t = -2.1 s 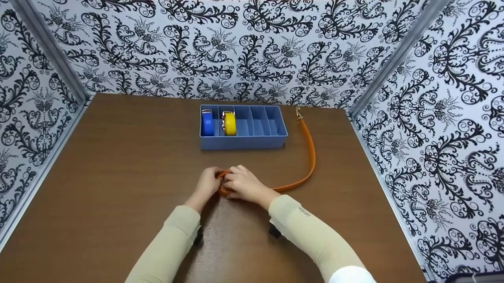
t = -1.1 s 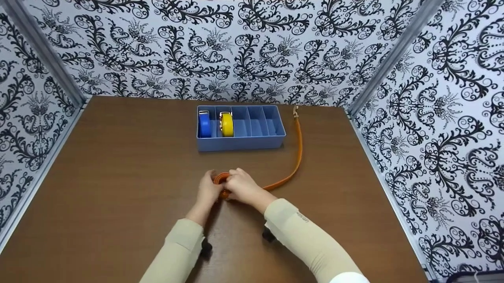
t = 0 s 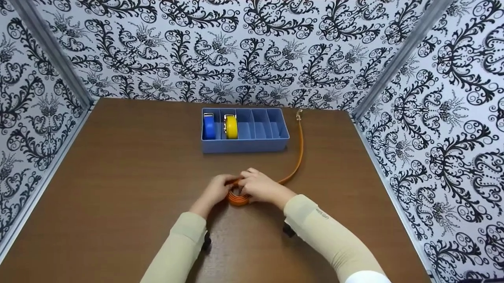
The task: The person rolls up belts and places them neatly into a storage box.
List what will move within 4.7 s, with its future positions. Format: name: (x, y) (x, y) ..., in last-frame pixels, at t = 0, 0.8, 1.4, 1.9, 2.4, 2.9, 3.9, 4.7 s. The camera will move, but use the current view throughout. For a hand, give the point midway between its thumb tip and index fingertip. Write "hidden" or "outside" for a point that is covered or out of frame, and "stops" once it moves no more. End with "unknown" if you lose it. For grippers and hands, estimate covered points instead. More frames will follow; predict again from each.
orange belt: (238, 197) (229, 183) (237, 199) (232, 184) (230, 184) (234, 190) (233, 186) (237, 194)
right hand: (246, 201) (235, 201) (246, 202) (242, 201) (238, 201) (237, 204) (241, 204) (243, 202)

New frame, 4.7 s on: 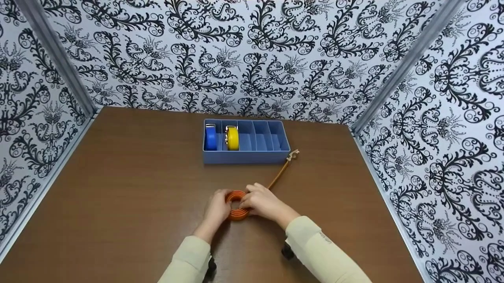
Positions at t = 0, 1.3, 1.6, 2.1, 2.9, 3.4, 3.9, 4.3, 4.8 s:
orange belt: (237, 205) (236, 203) (234, 201) (233, 195) (235, 201) (230, 196) (231, 199) (231, 201) (223, 194)
left hand: (233, 198) (232, 196) (234, 195) (230, 197) (229, 195) (226, 193) (225, 194) (230, 194) (221, 193)
right hand: (243, 214) (240, 212) (238, 211) (235, 213) (241, 208) (235, 212) (234, 212) (239, 208) (231, 212)

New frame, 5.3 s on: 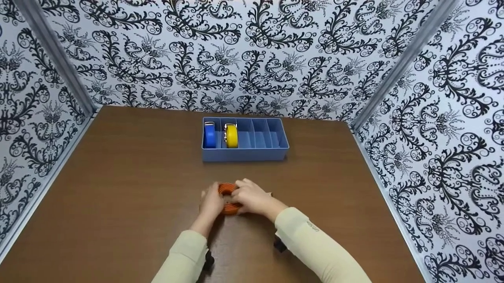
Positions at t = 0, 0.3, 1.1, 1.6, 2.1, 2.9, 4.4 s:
orange belt: (228, 199) (228, 199) (228, 194) (230, 197) (230, 197) (229, 199) (239, 165)
left hand: (225, 192) (224, 191) (226, 188) (227, 190) (228, 189) (225, 200) (241, 182)
right hand: (234, 210) (234, 210) (234, 209) (237, 209) (237, 209) (236, 209) (244, 183)

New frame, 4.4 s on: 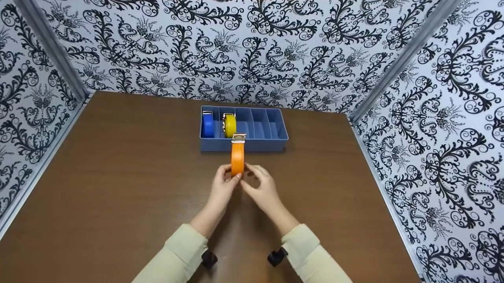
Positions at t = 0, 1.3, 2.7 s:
orange belt: (238, 156) (251, 126) (243, 123)
left hand: (240, 173) (212, 130) (213, 130)
right hand: (243, 174) (252, 136) (246, 132)

